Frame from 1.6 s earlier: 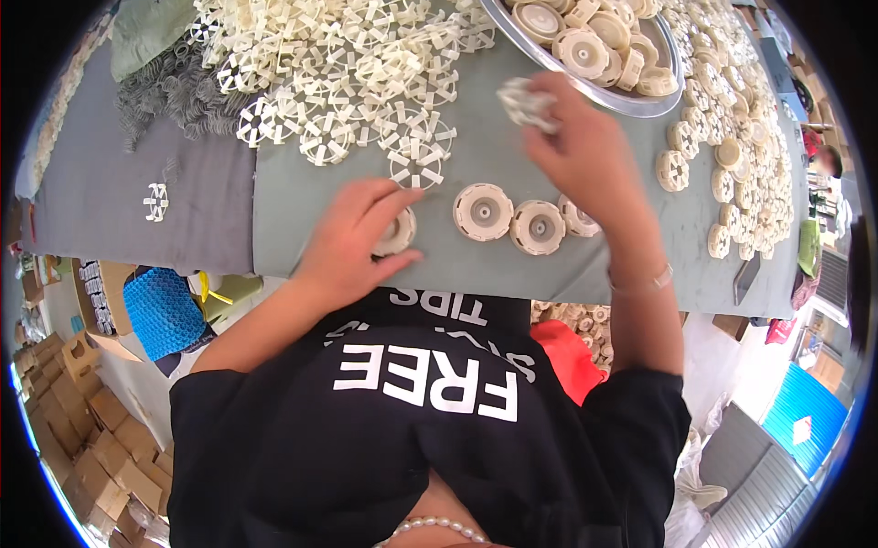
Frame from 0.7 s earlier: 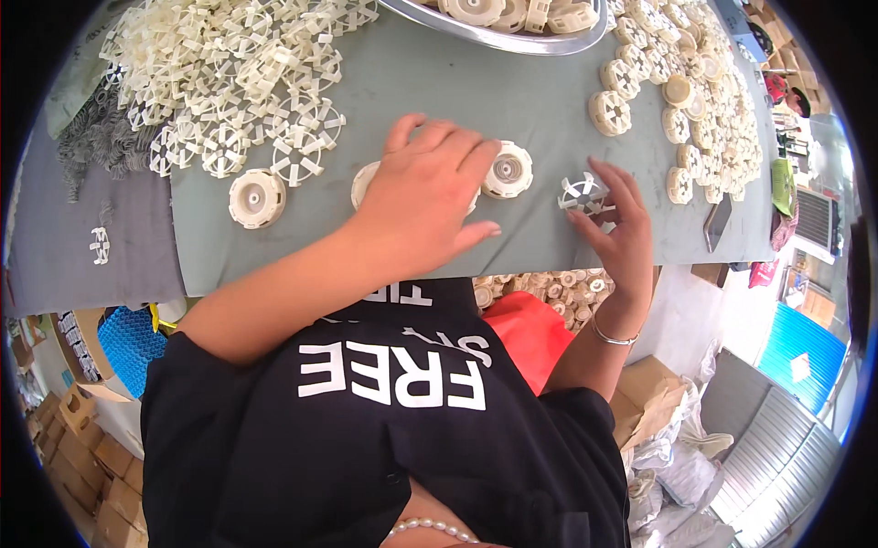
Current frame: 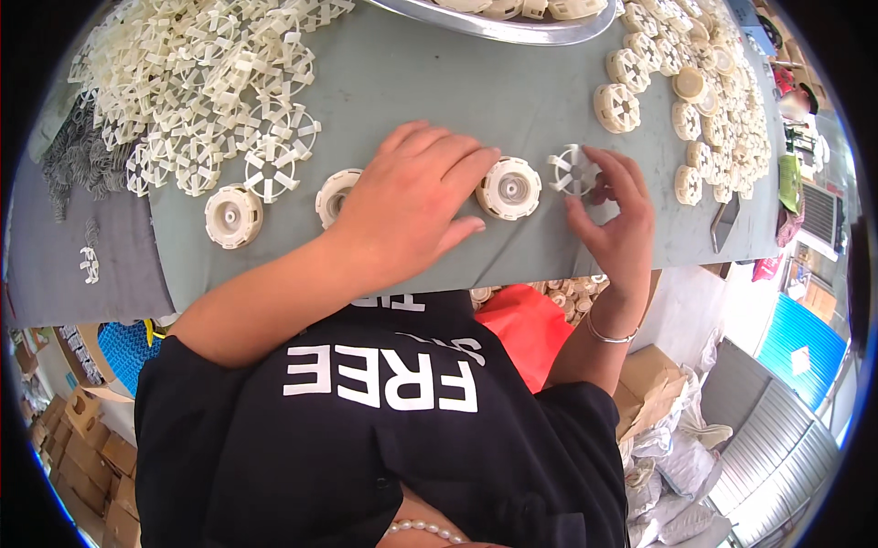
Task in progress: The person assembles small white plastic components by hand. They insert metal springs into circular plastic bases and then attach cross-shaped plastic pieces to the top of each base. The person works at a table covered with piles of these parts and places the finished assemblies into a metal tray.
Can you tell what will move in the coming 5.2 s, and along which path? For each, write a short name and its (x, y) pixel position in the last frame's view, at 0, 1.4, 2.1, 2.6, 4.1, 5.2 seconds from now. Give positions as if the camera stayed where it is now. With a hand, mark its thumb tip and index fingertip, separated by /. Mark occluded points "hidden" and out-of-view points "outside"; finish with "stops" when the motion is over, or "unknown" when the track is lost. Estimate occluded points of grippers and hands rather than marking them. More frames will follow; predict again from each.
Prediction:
white plastic cross piece: (573, 171) (505, 163) hidden hidden hidden hidden
round cream plastic base: (510, 188) (506, 168) hidden hidden hidden hidden
round cream plastic base: hidden hidden hidden (502, 114) (497, 191) (502, 193)
left hand: (467, 222)/(496, 156) (465, 236)/(500, 162) (493, 14)/outside (483, 3)/outside (179, 212)/(161, 199) (362, 250)/(336, 146)
right hand: (567, 207)/(582, 151) (499, 196)/(523, 146) (515, 1)/outside (486, 138)/(485, 89) (465, 214)/(489, 160) (386, 236)/(362, 183)

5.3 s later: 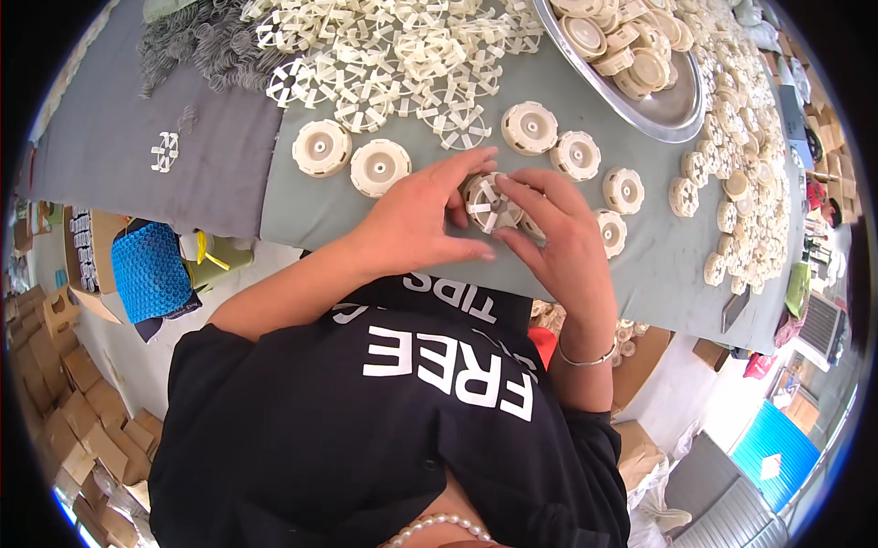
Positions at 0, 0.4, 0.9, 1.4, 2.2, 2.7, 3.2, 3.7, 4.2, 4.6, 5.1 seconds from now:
white plastic cross piece: (491, 201) (492, 196) (563, 202) hidden hidden hidden hidden hidden hidden hidden hidden
cluster of white cross pieces: hidden hidden hidden (421, 121) (442, 146) (442, 146) (442, 146) hidden hidden hidden hidden
white plastic cross piece: hidden hidden hidden hidden (613, 184) (540, 211) hidden hidden hidden hidden hidden
round cream plastic base: (488, 203) (488, 199) (564, 205) hidden hidden hidden hidden hidden hidden hidden hidden
round cream plastic base: hidden hidden hidden hidden hidden hidden hidden hidden (556, 122) (496, 127) (419, 139)
round cream plastic base: hidden hidden hidden hidden hidden hidden hidden hidden hidden (498, 218) (456, 226)
round cream plastic base: hidden hidden hidden hidden hidden hidden hidden hidden (647, 11) (612, 204) (552, 265)
round cream plastic base: hidden hidden hidden hidden hidden hidden hidden hidden hidden (543, 219) (507, 247)
left hand: (479, 235)/(493, 153) (480, 212)/(486, 155) (461, 178)/(471, 143) (437, 155)/(437, 151) (520, 242)/(527, 190) (530, 222)/(538, 173) (477, 196)/(504, 155) (583, 29)/outside (531, 147)/(564, 86) (472, 218)/(524, 129) (497, 267)/(514, 197)
right hand: (507, 233)/(508, 185) (502, 228)/(508, 179) (563, 229)/(591, 181) (478, 209)/(499, 149) (603, 216)/(625, 160) (546, 243)/(552, 199) (706, 225)/(743, 214) (616, 26)/outside (633, 37)/outside (541, 237)/(548, 167) (532, 234)/(538, 209)

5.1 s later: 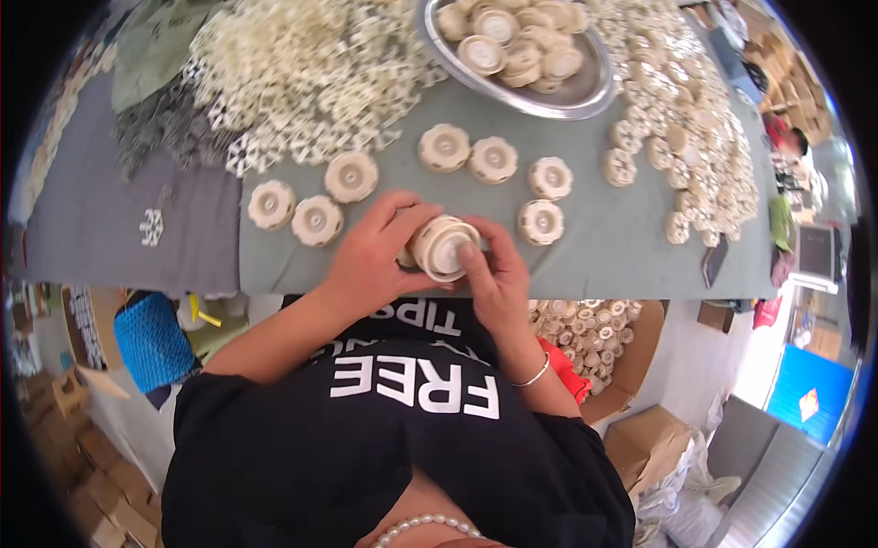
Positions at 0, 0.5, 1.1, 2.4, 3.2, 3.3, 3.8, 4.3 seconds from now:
bunch of metal springs: hidden hidden hidden (188, 154) (374, 241) (401, 230) (459, 214) (438, 237)
round cream plastic base: (396, 248) (365, 263) hidden (348, 246) stops
round cream plastic base: (446, 248) (378, 217) (378, 217) (381, 191) (413, 178) stops
round cream plastic base: (439, 253) (491, 234) (430, 257) (398, 267) stops
left hand: (443, 276)/(438, 210) (391, 289)/(380, 225) (406, 277)/(400, 215) (166, 153)/(190, 133) (382, 199)/(397, 207) (408, 181)/(425, 204) (464, 175)/(489, 182) (476, 226)/(477, 237)
right hand: (466, 239)/(469, 216) (471, 248)/(488, 214) (445, 271)/(436, 235) (373, 200)/(362, 162) (401, 232)/(408, 194) (425, 232)/(439, 195) (487, 218)/(499, 185) (574, 188)/(591, 178)

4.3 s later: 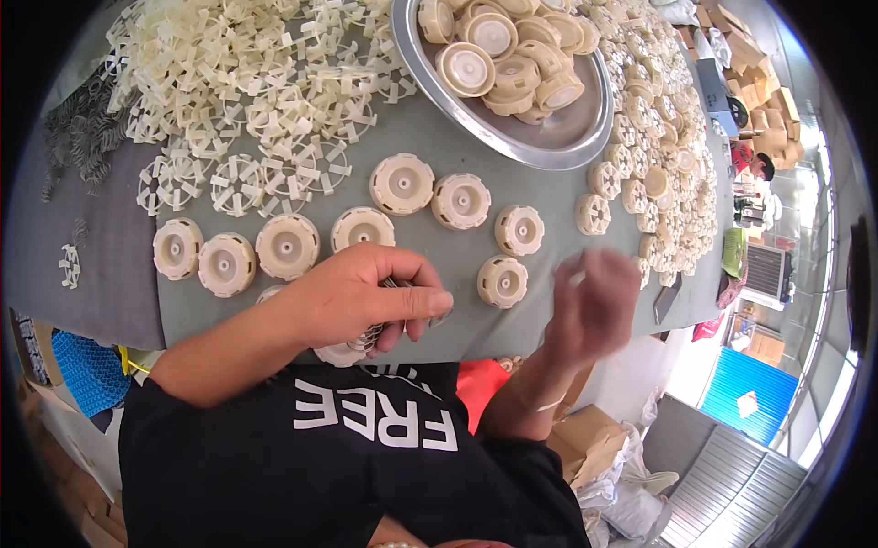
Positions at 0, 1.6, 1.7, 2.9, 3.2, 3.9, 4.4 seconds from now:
round metal tray: (505, 74) outside outside (505, 374) stops
bunch of metal springs: (391, 310) (376, 231) (379, 229) (453, 330) (460, 311) (443, 293) (433, 261)
round cream plastic base: hidden hidden hidden (505, 90) (528, 110) (534, 142) (534, 142)
left hand: (438, 304)/(436, 310) (404, 179)/(418, 181) (403, 178)/(417, 180) (493, 309)/(502, 300) (486, 297)/(500, 286) (463, 259)/(481, 252) (476, 267)/(470, 232)
right hand: (554, 263)/(579, 260) (594, 41)/outside (605, 45)/outside (531, 129)/(539, 100) (538, 103)/(530, 89) (561, 190)/(576, 166) (495, 284)/(500, 245)

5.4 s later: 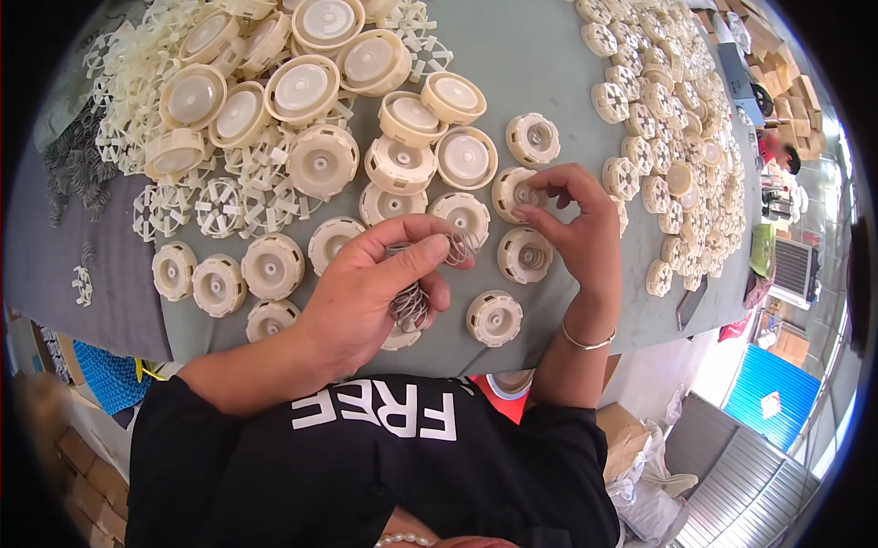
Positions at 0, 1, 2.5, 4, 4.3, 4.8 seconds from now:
bunch of metal springs: (414, 285) (402, 275) (441, 267) (439, 276) (445, 268) (449, 294)
left hand: (431, 235)/(453, 231) (424, 236)/(441, 231) (447, 273)/(456, 237) (443, 276)/(456, 250) (451, 287)/(460, 239) (455, 290)/(470, 260)
right hand: (523, 211)/(540, 180) (481, 232)/(485, 211) (579, 263)/(580, 230) (538, 207)/(530, 197) (486, 278)/(492, 241) (553, 270)/(590, 236)

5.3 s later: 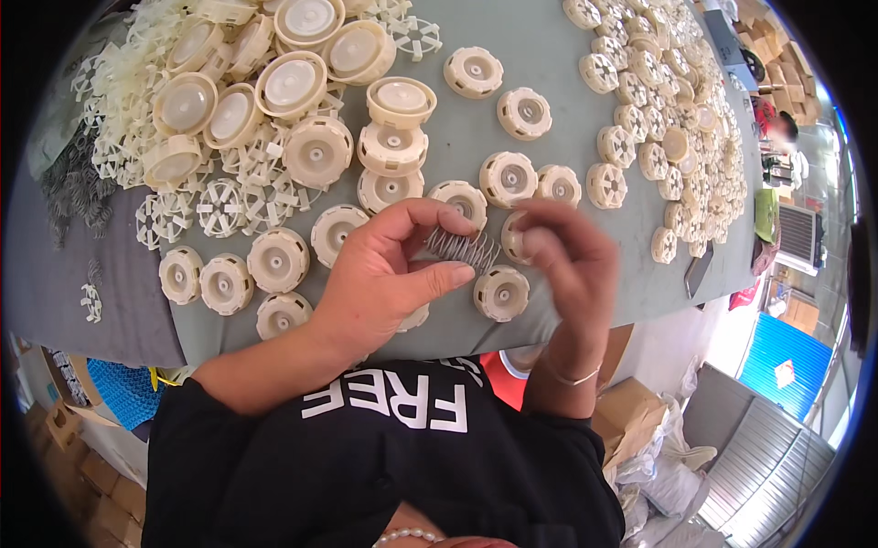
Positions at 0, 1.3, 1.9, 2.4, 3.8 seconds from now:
bunch of metal springs: (461, 248) (463, 257) (458, 245) (463, 229) (437, 228)
round cream plastic base: (401, 101) (437, 109) (392, 129) stops
round cream plastic base: (392, 147) (392, 147) (458, 144) (455, 154) (455, 154)
left hand: (460, 269)/(463, 219) (475, 274)/(489, 240) (466, 261)/(475, 223) (437, 216)/(452, 230) (448, 228)/(454, 209)
right hand: (515, 238)/(519, 207) (469, 130)/(463, 96) (429, 134)/(424, 103) (468, 256)/(482, 213) (473, 263)/(484, 228)

